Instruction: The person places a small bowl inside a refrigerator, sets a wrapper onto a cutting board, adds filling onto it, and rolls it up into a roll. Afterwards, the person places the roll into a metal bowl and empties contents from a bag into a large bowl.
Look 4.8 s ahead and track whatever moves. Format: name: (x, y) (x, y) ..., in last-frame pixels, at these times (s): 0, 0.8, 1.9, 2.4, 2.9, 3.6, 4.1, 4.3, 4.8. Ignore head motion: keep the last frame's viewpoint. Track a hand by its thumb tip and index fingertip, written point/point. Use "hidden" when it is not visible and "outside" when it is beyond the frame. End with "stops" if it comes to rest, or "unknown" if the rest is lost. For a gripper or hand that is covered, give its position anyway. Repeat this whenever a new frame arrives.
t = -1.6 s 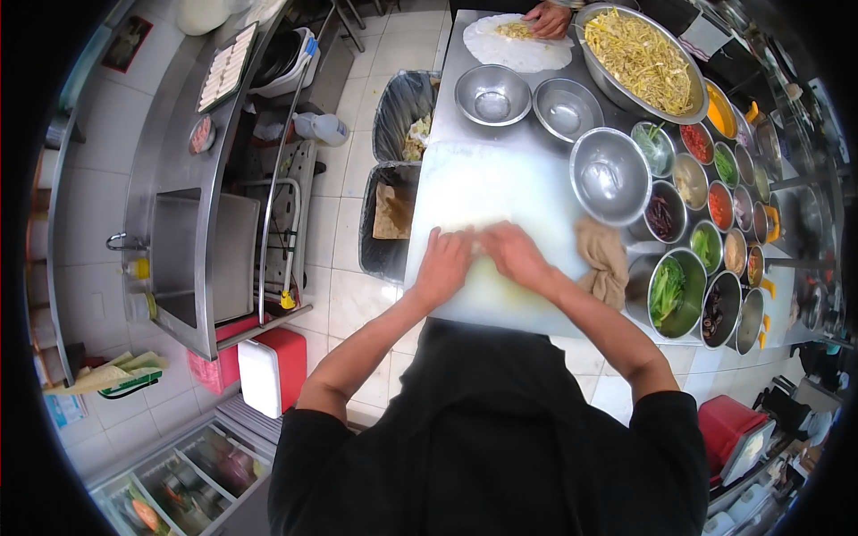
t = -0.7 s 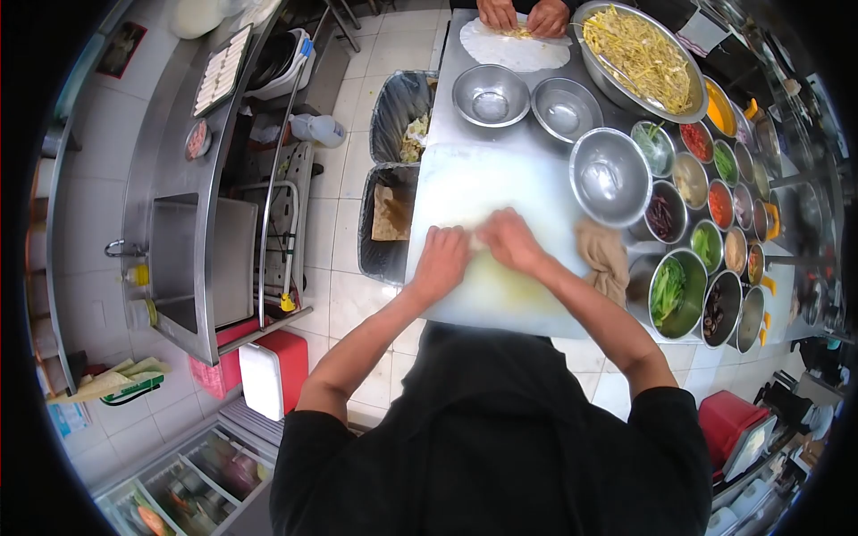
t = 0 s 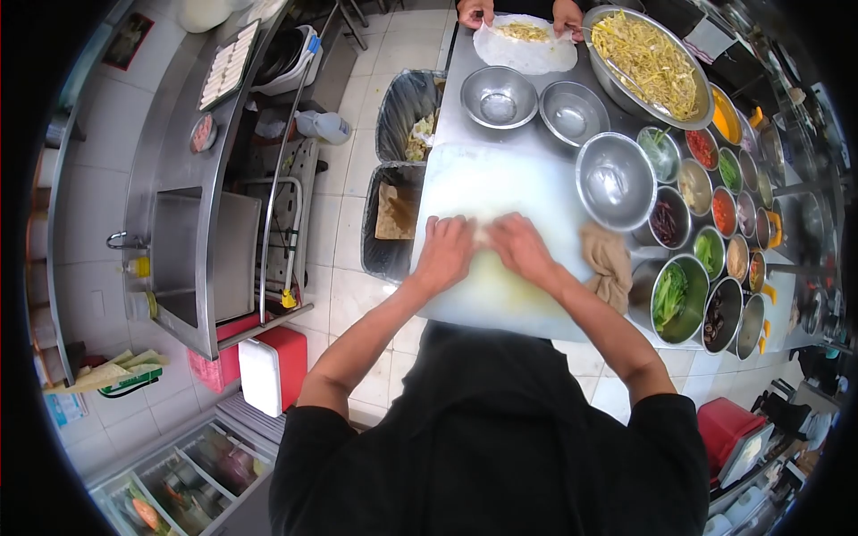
spring roll in white wrapper: (481, 236) (481, 227) (473, 217) (476, 215) (482, 207) (478, 211) (470, 243) (474, 240) (477, 239)
left hand: (473, 246)/(474, 223) (473, 233)/(470, 214) (474, 242)/(452, 200) (480, 240)/(464, 200) (466, 218)/(475, 185) (464, 224)/(470, 197) (483, 261)/(464, 220) (486, 263)/(470, 225) (484, 265)/(469, 227)
right hand: (489, 245)/(487, 231) (489, 232)/(489, 223) (495, 235)/(492, 208) (487, 240)/(485, 207) (493, 225)/(486, 188) (491, 227)/(490, 210) (480, 245)/(497, 258) (490, 231)/(503, 227) (544, 109)/(559, 115)

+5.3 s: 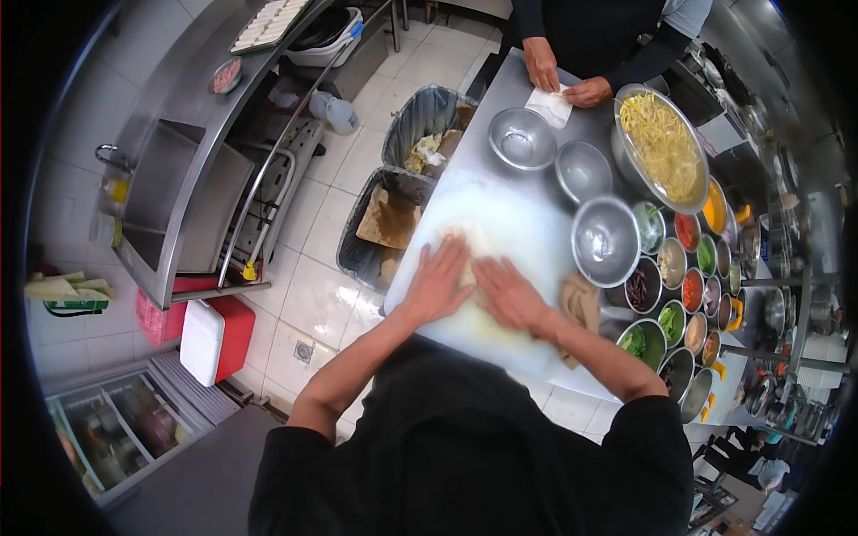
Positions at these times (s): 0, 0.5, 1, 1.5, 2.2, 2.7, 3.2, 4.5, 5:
spring roll in white wrapper: (468, 264) (470, 263) (472, 259) (469, 266) (466, 259) (468, 260) (477, 257) (482, 235) (492, 240)
left hand: (471, 288)/(464, 248) (471, 288)/(464, 247) (471, 289)/(465, 248) (471, 288)/(465, 247) (439, 270)/(462, 251) (451, 250)/(466, 250) (470, 250)/(482, 245) (458, 257)/(467, 211) (486, 260)/(490, 263)
right hand: (485, 300)/(479, 268) (481, 288)/(483, 243) (555, 168)/(572, 168) (495, 249)/(492, 218) (456, 290)/(467, 270) (472, 285)/(482, 269) (474, 275)/(484, 262) (476, 264)/(496, 241) (492, 263)/(502, 239)

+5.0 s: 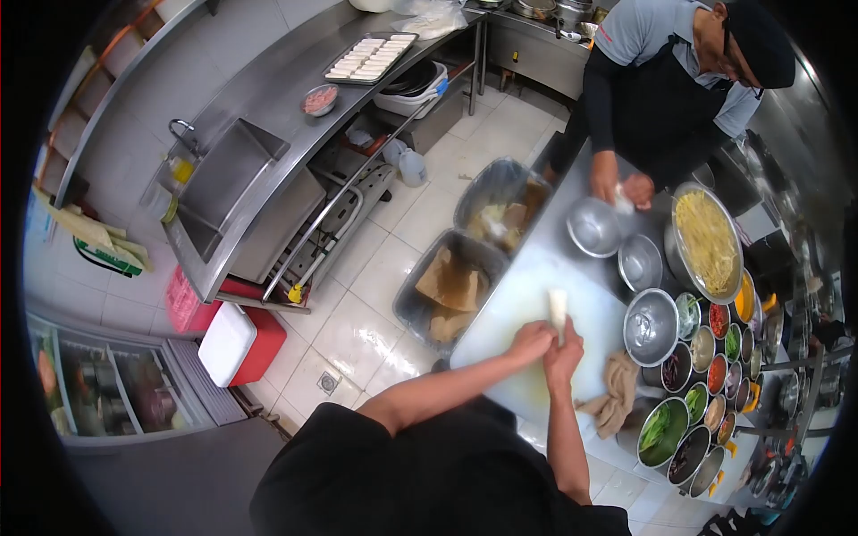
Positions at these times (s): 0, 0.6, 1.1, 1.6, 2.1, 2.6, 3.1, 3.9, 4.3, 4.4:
spring roll in white wrapper: (558, 315) (566, 321) (565, 346) (626, 335) (588, 338) (574, 339) (579, 324) (490, 219) (371, 161) (350, 156)
medium steel mixing bowl: (650, 327) (650, 327) (650, 327) (640, 330) (593, 338) (586, 342) (579, 335) (477, 218) (375, 159) (354, 153)
left hand: (551, 332)/(551, 335) (564, 318)/(566, 330) (570, 327)/(576, 337) (635, 321)/(633, 336) (601, 334)/(590, 344) (588, 328)/(579, 345) (566, 330)/(570, 320) (481, 228)/(480, 196) (349, 181)/(355, 181) (333, 175)/(339, 176)
right hand: (555, 335)/(567, 315) (557, 341)/(574, 322) (609, 370)/(617, 360) (636, 360)/(633, 364) (601, 365)/(597, 364) (587, 368)/(587, 367) (585, 363)/(580, 364) (499, 247)/(494, 247) (387, 180)/(388, 180) (363, 169)/(365, 171)

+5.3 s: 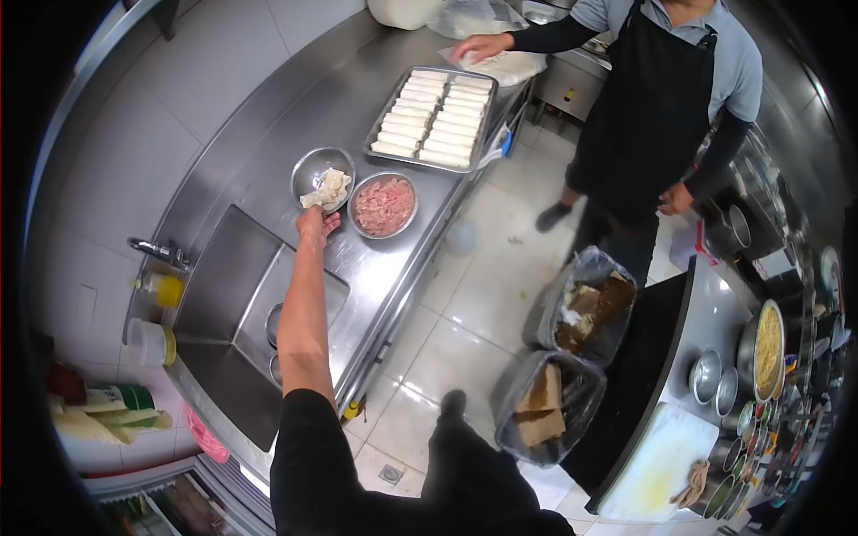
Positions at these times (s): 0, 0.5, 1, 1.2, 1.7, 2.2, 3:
spring roll in white wrapper: (326, 190) (466, 240) (672, 425) (678, 434) (675, 434) (692, 446) (794, 362)
medium steel mixing bowl: (323, 181) (471, 232) (679, 421) (684, 430) (681, 430) (696, 458) (785, 366)
left hand: (318, 207)/(324, 204) (432, 253)/(432, 260) (662, 425)/(658, 424) (670, 441)/(661, 436) (663, 451)/(654, 454) (679, 461)/(675, 465) (790, 357)/(785, 357)
right hand: (542, 517)/(540, 521) (540, 516)/(538, 518) (639, 499)/(647, 492) (666, 495)/(676, 487) (676, 494)/(681, 488) (680, 463)/(679, 460) (808, 353)/(802, 348)

